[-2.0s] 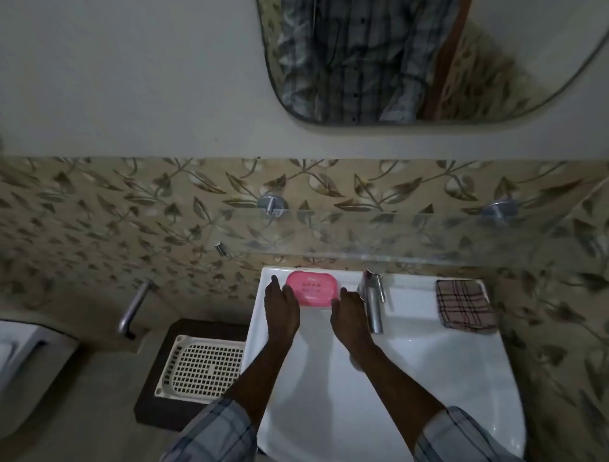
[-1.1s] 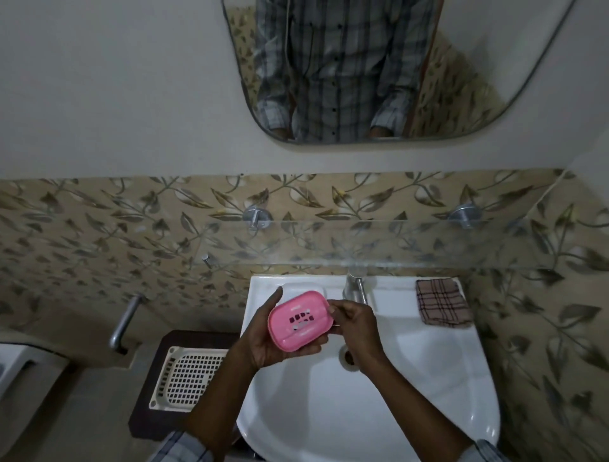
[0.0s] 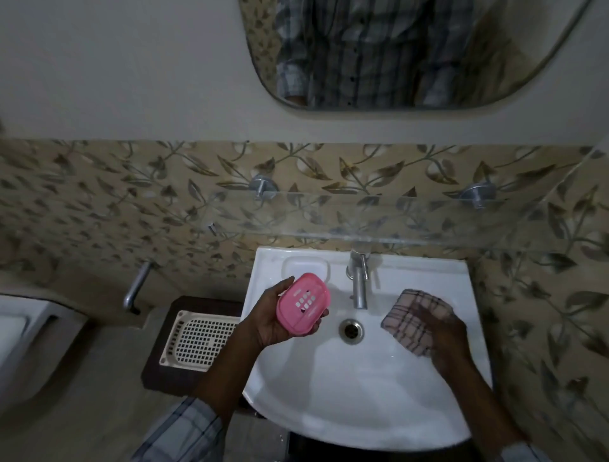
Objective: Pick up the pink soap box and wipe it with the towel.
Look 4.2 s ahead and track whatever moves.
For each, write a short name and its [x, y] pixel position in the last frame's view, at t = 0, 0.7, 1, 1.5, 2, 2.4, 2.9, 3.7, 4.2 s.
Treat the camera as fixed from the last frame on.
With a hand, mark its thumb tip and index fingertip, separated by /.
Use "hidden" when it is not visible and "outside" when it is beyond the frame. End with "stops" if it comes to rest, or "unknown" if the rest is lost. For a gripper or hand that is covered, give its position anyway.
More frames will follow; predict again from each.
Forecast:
pink soap box: [304, 304] [292, 306] [300, 311] [306, 299] [315, 289] [314, 294] [314, 292] [316, 300] [323, 305]
checked towel: [415, 321] [303, 296] [318, 288] [334, 283] [323, 301] [337, 301] [336, 298] [326, 300] [337, 289]
left hand: [298, 280]/[321, 299] [307, 279]/[321, 291] [308, 283]/[323, 298] [311, 275]/[328, 289] [307, 268]/[323, 279] [318, 269]/[334, 284] [318, 270]/[333, 283] [327, 277]/[345, 290] [332, 279]/[348, 290]
right hand: [411, 310]/[411, 304] [315, 299]/[305, 285] [314, 310]/[306, 296] [329, 296]/[327, 294] [324, 311]/[320, 300] [339, 315]/[326, 303] [337, 308]/[324, 302] [336, 303]/[324, 285] [338, 297]/[329, 280]

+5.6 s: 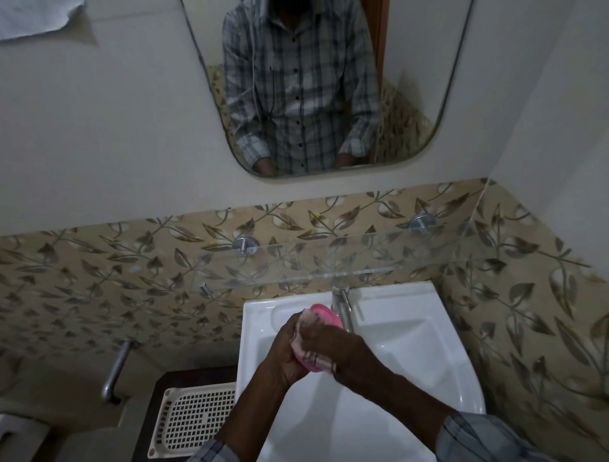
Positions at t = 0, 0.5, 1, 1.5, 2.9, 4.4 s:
pink soap box: [318, 335] [293, 328] [301, 334] [305, 331] [308, 331] [313, 330]
checked towel: [311, 342] [357, 334] [315, 332] [330, 320] [320, 323] [316, 303]
left hand: [323, 318]/[336, 327] [289, 305]/[305, 313] [303, 307]/[326, 317] [304, 306]/[327, 318] [302, 306]/[307, 299] [305, 305]/[316, 301]
right hand: [323, 340]/[312, 323] [350, 318]/[355, 310] [306, 376]/[309, 322] [347, 339]/[322, 312] [317, 310]/[313, 323] [325, 311]/[316, 298]

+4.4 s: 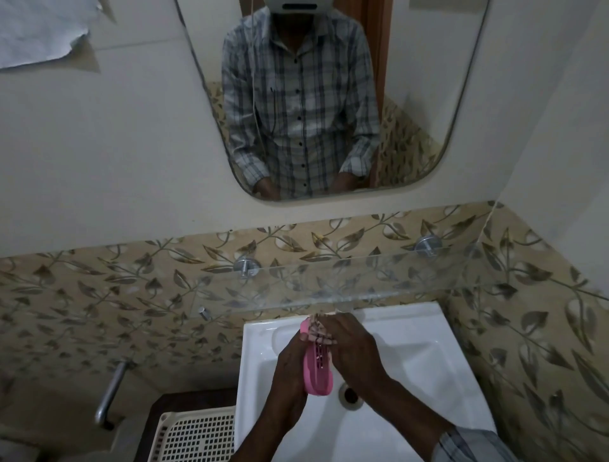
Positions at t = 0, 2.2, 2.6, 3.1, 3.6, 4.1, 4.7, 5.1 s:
pink soap box: [317, 359] [314, 356] [308, 350] [309, 351] [315, 350] [316, 352] [305, 355] [300, 358]
checked towel: [320, 331] [313, 337] [318, 375] [321, 348] [342, 380] [337, 377] [319, 365] [323, 347]
left hand: [308, 332]/[319, 327] [296, 336]/[312, 335] [293, 335]/[317, 345] [287, 334]/[309, 334] [293, 336]/[310, 336] [326, 339]/[324, 346] [300, 338]/[327, 347] [295, 337]/[318, 345]
right hand: [329, 339]/[320, 324] [321, 339]/[310, 329] [328, 377]/[313, 371] [335, 365]/[318, 349] [336, 358]/[340, 352] [324, 368]/[332, 346] [332, 369]/[316, 362] [327, 364]/[315, 355]

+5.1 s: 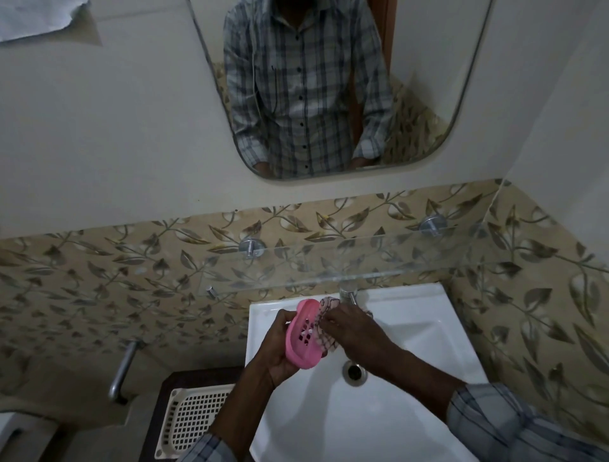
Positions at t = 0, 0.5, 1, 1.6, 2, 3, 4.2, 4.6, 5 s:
pink soap box: [305, 334] [312, 326] [310, 322] [312, 318] [315, 324] [310, 332] [317, 339] [318, 340] [313, 338]
checked towel: [328, 324] [322, 351] [313, 346] [323, 334] [331, 346] [328, 346] [342, 350] [345, 347] [334, 346]
left hand: [301, 314]/[323, 322] [301, 318]/[325, 321] [299, 322]/[325, 315] [304, 323]/[325, 313] [281, 309]/[329, 317] [294, 317]/[329, 319] [303, 320]/[334, 320] [305, 320]/[336, 323] [300, 321]/[329, 322]
right hand: [332, 340]/[321, 331] [330, 357]/[322, 348] [319, 355]/[315, 338] [316, 341]/[325, 318] [328, 354]/[335, 340] [349, 353]/[326, 334] [343, 344]/[337, 338] [347, 348]/[336, 338] [345, 350]/[332, 339]

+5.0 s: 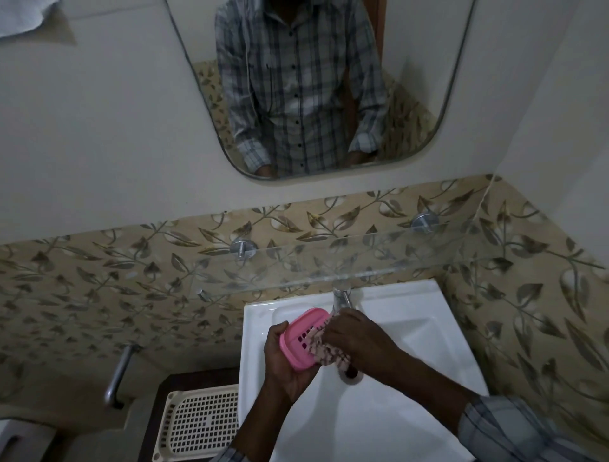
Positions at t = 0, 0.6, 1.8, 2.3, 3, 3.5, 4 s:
pink soap box: [305, 338] [314, 317] [310, 329] [309, 347] [308, 341] [309, 354] [300, 341]
checked towel: [326, 347] [322, 340] [321, 348] [312, 321] [325, 339] [329, 346] [307, 350]
left hand: [292, 322]/[322, 322] [311, 316]/[333, 326] [297, 315]/[326, 319] [286, 327]/[314, 321] [287, 321]/[318, 319] [301, 325]/[331, 337] [285, 318]/[316, 326]
right hand: [337, 350]/[325, 340] [312, 353]/[320, 326] [325, 329]/[318, 336] [322, 326]/[312, 314] [332, 322]/[327, 323] [334, 356]/[324, 350] [312, 345]/[297, 340]

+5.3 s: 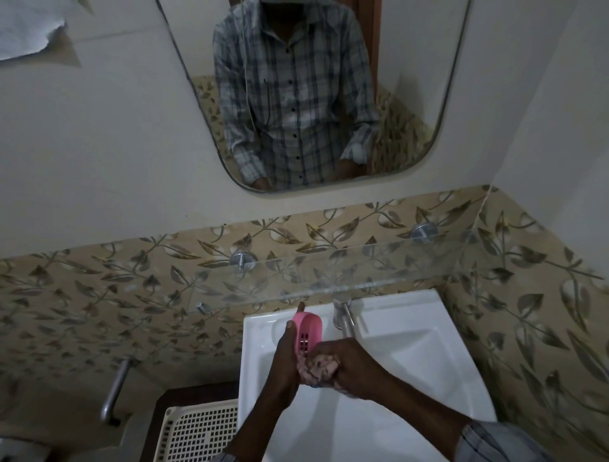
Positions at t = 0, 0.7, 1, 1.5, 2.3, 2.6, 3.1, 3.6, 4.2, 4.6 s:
pink soap box: [306, 342] [303, 347] [292, 343] [311, 356] [297, 349] [305, 345] [310, 353] [304, 358] [299, 338] [293, 357]
checked towel: [320, 369] [310, 363] [336, 337] [308, 342] [307, 331] [328, 322] [319, 324] [307, 327] [324, 342] [300, 341]
left hand: [295, 324]/[313, 326] [286, 321]/[311, 325] [288, 328]/[300, 328] [312, 348]/[318, 356] [304, 340]/[308, 334] [313, 341]/[309, 331] [309, 344]/[314, 352] [311, 344]/[310, 359] [302, 332]/[301, 329] [305, 349]/[310, 343]
right hand: [325, 366]/[310, 365] [325, 374]/[304, 359] [330, 337]/[326, 325] [316, 355]/[312, 313] [311, 356]/[317, 317] [331, 337]/[324, 311] [320, 336]/[315, 308] [310, 340]/[302, 312] [318, 346]/[317, 344] [315, 360]/[302, 325]

